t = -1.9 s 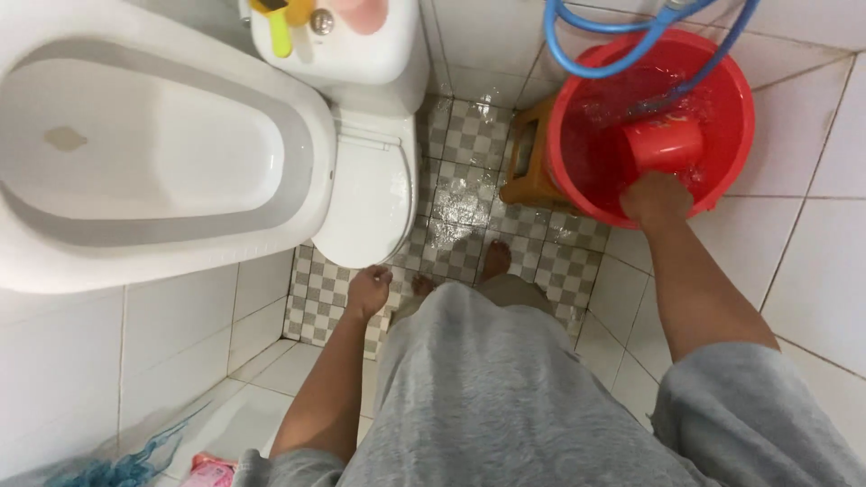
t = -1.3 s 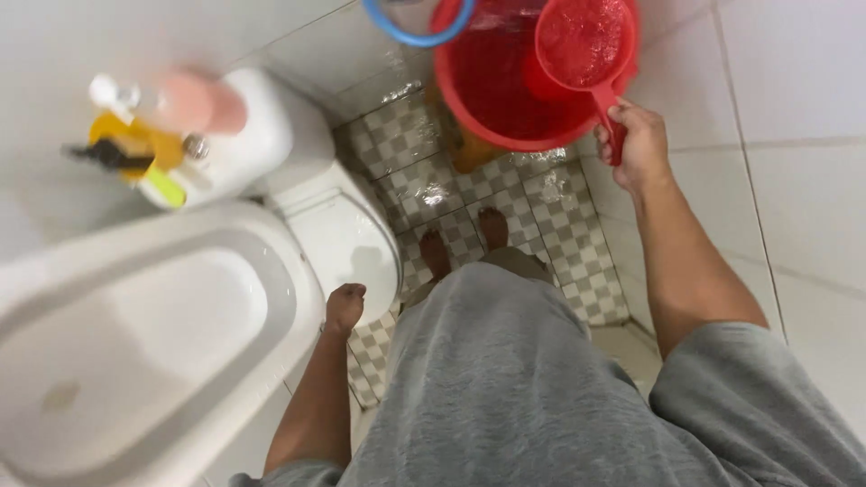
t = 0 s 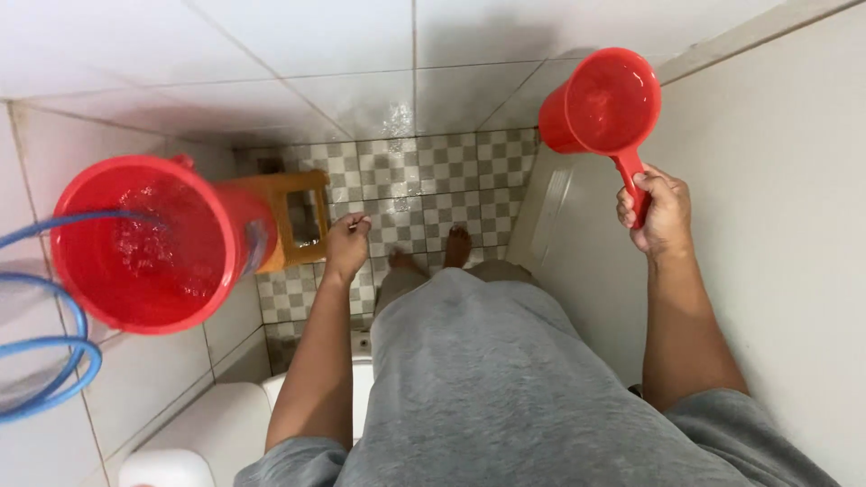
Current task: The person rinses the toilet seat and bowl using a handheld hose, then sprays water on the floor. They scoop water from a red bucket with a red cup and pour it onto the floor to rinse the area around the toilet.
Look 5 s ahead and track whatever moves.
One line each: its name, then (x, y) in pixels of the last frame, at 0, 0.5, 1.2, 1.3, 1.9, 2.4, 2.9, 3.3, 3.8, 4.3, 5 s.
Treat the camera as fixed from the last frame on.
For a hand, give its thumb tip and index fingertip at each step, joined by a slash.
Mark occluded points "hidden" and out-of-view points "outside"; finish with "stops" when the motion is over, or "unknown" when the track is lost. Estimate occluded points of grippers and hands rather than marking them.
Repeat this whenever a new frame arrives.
red plastic water dipper with handle: (606, 110) (650, 95) (632, 120) (622, 125) (581, 114) (566, 104) (546, 128) (503, 133) (474, 122) (431, 118) (163, 184)
left hand: (365, 218)/(368, 214) (354, 173)/(357, 174) (374, 151)/(375, 157) (371, 154)/(375, 164) (346, 233)/(341, 243) (365, 237)/(368, 246) (348, 263)/(351, 275) (359, 265)/(364, 272) (371, 291)/(376, 295) (342, 293)/(351, 293) (295, 372)/(308, 366)
right hand: (636, 177)/(625, 162) (666, 159)/(658, 148) (636, 185)/(631, 173) (630, 191)/(625, 179) (603, 141)/(593, 146) (594, 127)/(589, 132) (564, 142)/(561, 152) (512, 151)/(519, 161) (479, 156)/(485, 167) (454, 168)/(457, 165) (243, 197)/(242, 187)

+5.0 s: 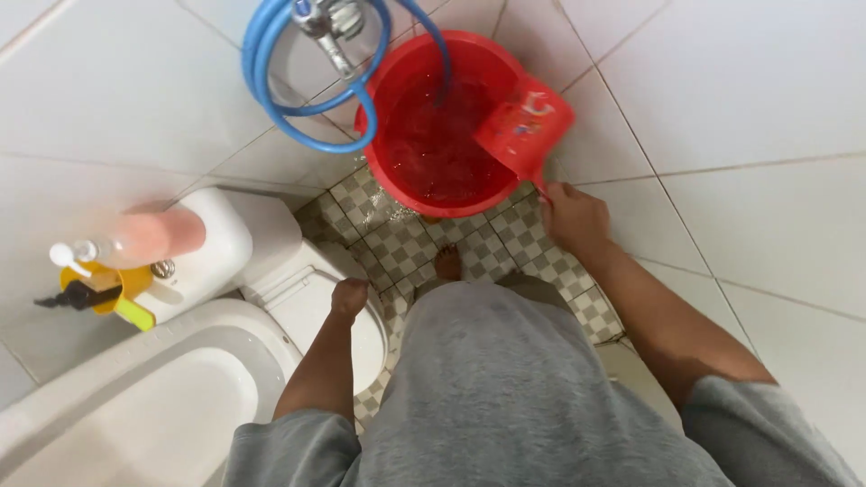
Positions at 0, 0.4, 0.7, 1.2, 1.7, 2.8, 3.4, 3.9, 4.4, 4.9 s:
red plastic water dipper with handle: (524, 129) (473, 126) (473, 132) (479, 133) (342, 241) (286, 301) (220, 313) (291, 274) (296, 281) (260, 227)
left hand: (363, 286)/(366, 289) (387, 312)/(389, 311) (407, 335)/(408, 333) (416, 358)/(421, 358) (382, 384)/(392, 381) (372, 423)/(385, 420) (383, 421)/(390, 420) (369, 422)/(381, 421) (362, 417)/(373, 418) (363, 406)/(371, 415)
right hand: (546, 201)/(554, 196) (499, 170)/(504, 173) (483, 160)/(488, 158) (528, 168)/(529, 170) (394, 248)/(393, 248) (280, 296)/(282, 294) (244, 309)/(249, 314) (300, 273)/(301, 273) (307, 277)/(312, 270) (282, 245)/(283, 242)

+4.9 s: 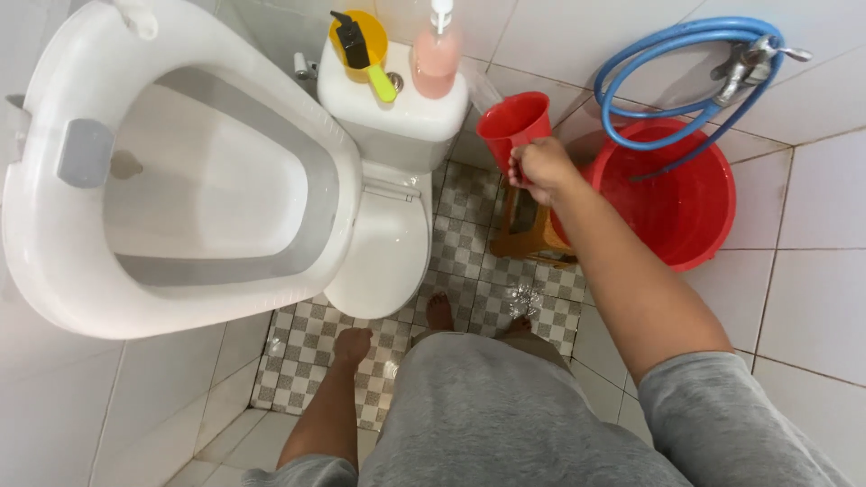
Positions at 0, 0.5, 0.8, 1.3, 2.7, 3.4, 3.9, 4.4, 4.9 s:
red plastic water dipper with handle: (516, 130) (534, 273) (533, 170) (637, 208) (760, 210) (766, 395) (719, 429) (680, 435) (658, 408)
left hand: (372, 330)/(368, 343) (374, 320)/(371, 333) (376, 325)/(374, 334) (396, 305)/(397, 320) (429, 320)/(418, 319) (470, 293)/(463, 289) (469, 296)/(455, 297) (488, 315)/(478, 317) (454, 320)/(444, 322)
right hand: (513, 156)/(511, 155) (532, 247)/(532, 247) (523, 194)/(520, 197) (618, 276)/(622, 249) (796, 230)/(800, 229) (766, 432)/(765, 435) (717, 448)/(712, 448) (682, 461)/(677, 462) (665, 422)/(661, 417)

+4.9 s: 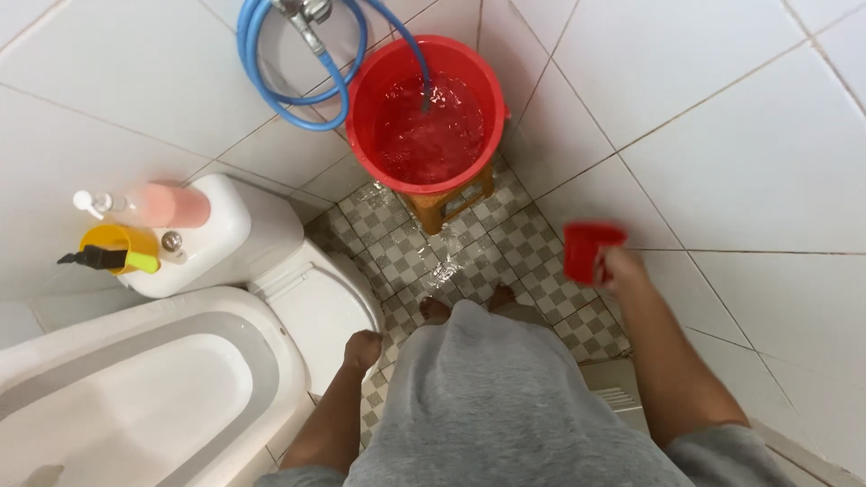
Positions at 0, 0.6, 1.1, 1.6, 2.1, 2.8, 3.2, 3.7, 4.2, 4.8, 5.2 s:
red plastic water dipper with handle: (590, 252) (545, 110) (442, 95) (414, 126) (403, 120) (321, 287) (310, 298) (290, 291) (284, 186) (434, 99) (429, 116)
left hand: (379, 337)/(382, 342) (353, 356)/(356, 362) (391, 345)/(398, 353) (418, 370)/(423, 374) (410, 410)/(418, 411) (429, 485)/(445, 478) (439, 461)/(455, 456) (416, 450)/(430, 447) (414, 423)/(426, 424) (428, 358)/(432, 360) (439, 385)/(441, 384)
right hand: (603, 258)/(598, 256) (555, 177)/(551, 161) (461, 141)/(460, 131) (442, 131)/(440, 120) (471, 141)/(476, 140) (350, 275)/(346, 267) (324, 301)/(328, 291) (336, 305)/(327, 295) (353, 238)/(340, 221) (474, 134)/(471, 126) (450, 143)/(449, 134)

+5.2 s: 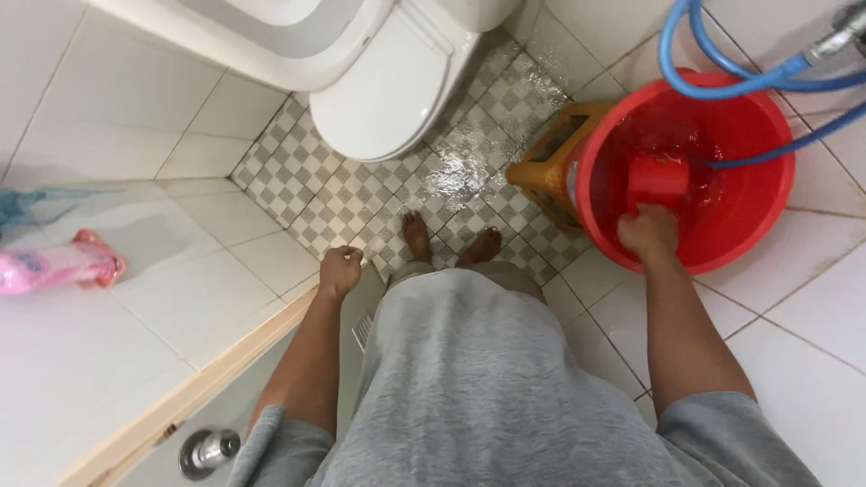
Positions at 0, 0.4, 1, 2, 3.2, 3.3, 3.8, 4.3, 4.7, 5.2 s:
red plastic water dipper with handle: (658, 181) (673, 170) (461, 141) hidden (677, 196) (669, 191) (679, 183) (598, 181) (495, 183) (479, 211)
left hand: (357, 250)/(357, 249) (318, 281)/(319, 282) (296, 282)/(308, 284) (291, 344)/(302, 351) (403, 250)/(405, 245) (392, 251)/(393, 249) (329, 260)/(326, 267) (304, 173)/(310, 182) (349, 163)/(347, 165) (330, 209)/(329, 213)
right hand: (624, 214)/(634, 206) (671, 233)/(677, 239) (501, 222)/(501, 229) unknown

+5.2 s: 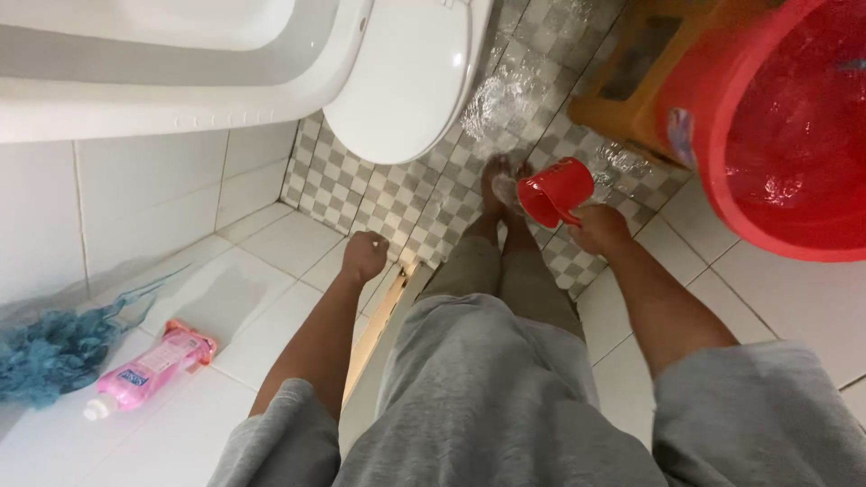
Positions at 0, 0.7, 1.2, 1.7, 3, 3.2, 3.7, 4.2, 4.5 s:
red plastic water dipper with handle: (555, 192) (566, 171) outside (819, 141) outside outside (493, 88) outside (440, 138)
left hand: (386, 239)/(386, 239) (414, 209)/(414, 207) (387, 227)/(385, 238) (378, 220)/(377, 217) (340, 261)/(345, 275) (341, 288)/(343, 298) (325, 239)/(336, 247) (318, 237)/(324, 251) (315, 240)/(321, 254)
right hand: (571, 230)/(569, 219) (573, 251)/(572, 221) (745, 248)/(760, 235) (759, 178)/(773, 157) outside/(505, 10) outside (523, 70)/(526, 72) (442, 14)/(436, 23) (443, 144)/(443, 155)

